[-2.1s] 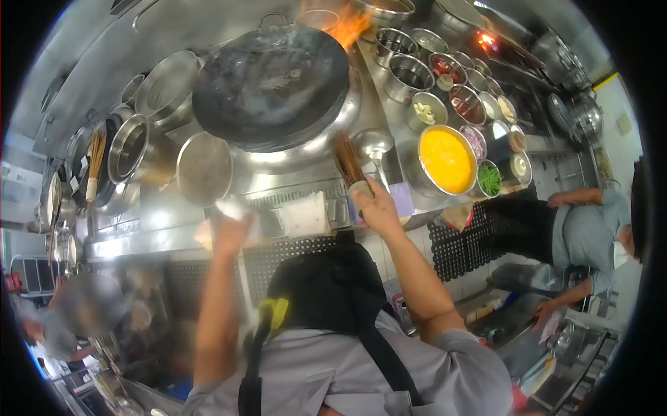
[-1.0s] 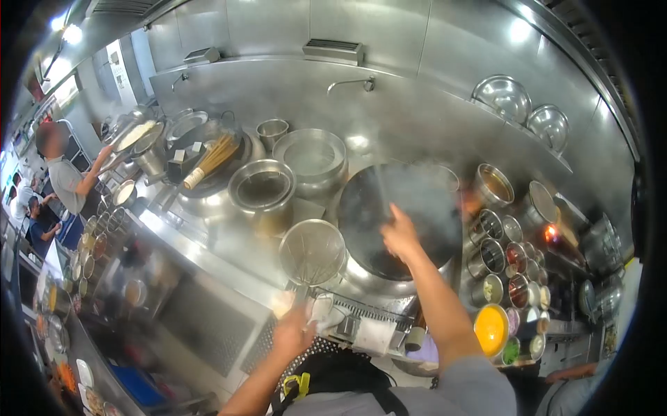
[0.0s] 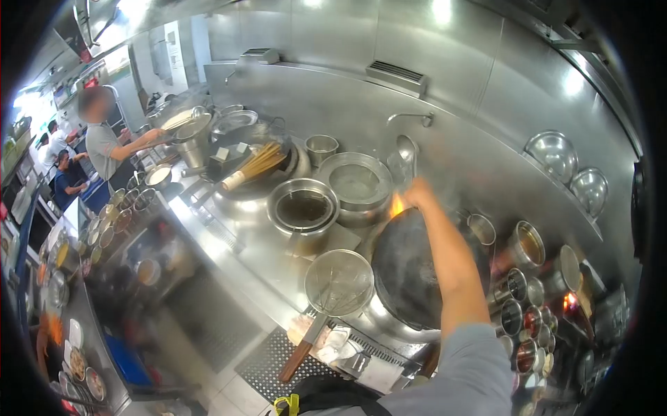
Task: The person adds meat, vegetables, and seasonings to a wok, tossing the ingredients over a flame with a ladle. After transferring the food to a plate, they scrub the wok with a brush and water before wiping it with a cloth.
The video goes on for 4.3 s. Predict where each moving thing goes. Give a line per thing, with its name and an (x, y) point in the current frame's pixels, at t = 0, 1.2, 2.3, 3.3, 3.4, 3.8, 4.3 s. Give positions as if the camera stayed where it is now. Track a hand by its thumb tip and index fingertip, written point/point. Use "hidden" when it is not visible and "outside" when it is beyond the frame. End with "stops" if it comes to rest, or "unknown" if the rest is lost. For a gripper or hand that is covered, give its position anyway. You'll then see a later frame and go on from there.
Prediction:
long-handled steel ladle: hidden (425, 295) (393, 212) (464, 358) (462, 375) (442, 388) hidden
crumpled white cloth: (336, 345) (336, 345) (336, 345) (340, 338) (336, 338) (331, 359) (58, 343)

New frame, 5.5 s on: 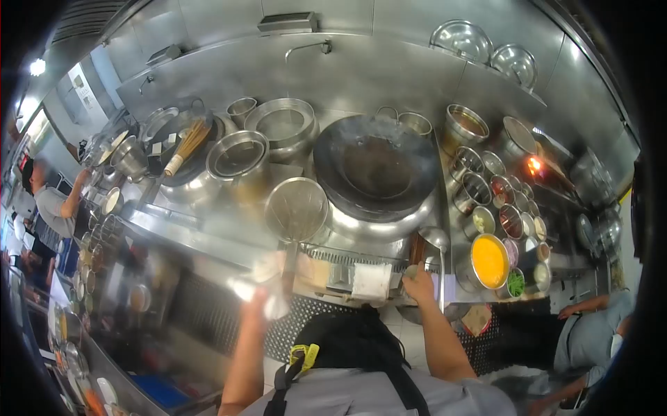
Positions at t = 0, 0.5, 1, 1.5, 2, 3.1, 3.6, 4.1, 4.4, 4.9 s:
bamboo wok brush: (415, 260) (393, 201) (402, 158) (359, 178) (364, 160) (381, 168) (388, 164) (406, 188) (401, 146) (396, 192)
crumpled white cloth: (261, 295) (265, 291) (260, 300) (263, 319) (254, 325) (353, 215) (327, 192) (332, 191) (334, 194) (327, 191)
left hand: (259, 290)/(264, 278) (269, 284)/(273, 276) (262, 301)/(262, 294) (266, 319)/(262, 310) (255, 330)/(250, 321) (351, 202)/(356, 217) (339, 192)/(333, 201) (345, 195)/(339, 203) (342, 198)/(333, 202) (340, 196)/(339, 202)
right hand: (407, 276)/(423, 264) (428, 228)/(423, 208) (422, 162)/(414, 153) (375, 183)/(372, 173) (375, 171)/(375, 165) (394, 177)/(392, 169) (402, 170)/(400, 159) (422, 192)/(416, 180) (411, 154)/(411, 149) (416, 197)/(413, 188)

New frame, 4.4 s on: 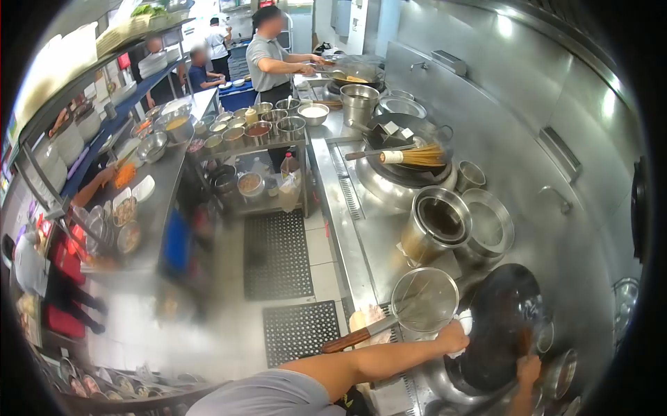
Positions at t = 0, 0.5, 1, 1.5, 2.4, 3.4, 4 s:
large black wok: (498, 327) (501, 331) (498, 331) (498, 332) (501, 342) (530, 374) (529, 378)
bamboo wok brush: (525, 345) (489, 378) (531, 331) (519, 374) outside (507, 400) (506, 404)
crumpled white cloth: (462, 329) (461, 323) (458, 325) (453, 323) (470, 315) (488, 404) (487, 408)
left hand: (462, 338)/(454, 331) (463, 336)/(457, 339) (460, 338)/(454, 333) (453, 338)/(448, 334) (463, 339)/(460, 328) (460, 410)/(495, 382) (458, 414)/(495, 386)
right hand: (522, 358)/(527, 354) (491, 397)/(497, 388) (517, 346)/(524, 340) (496, 403)/(511, 395) outside (497, 408)/(499, 405) (494, 411)/(496, 408)

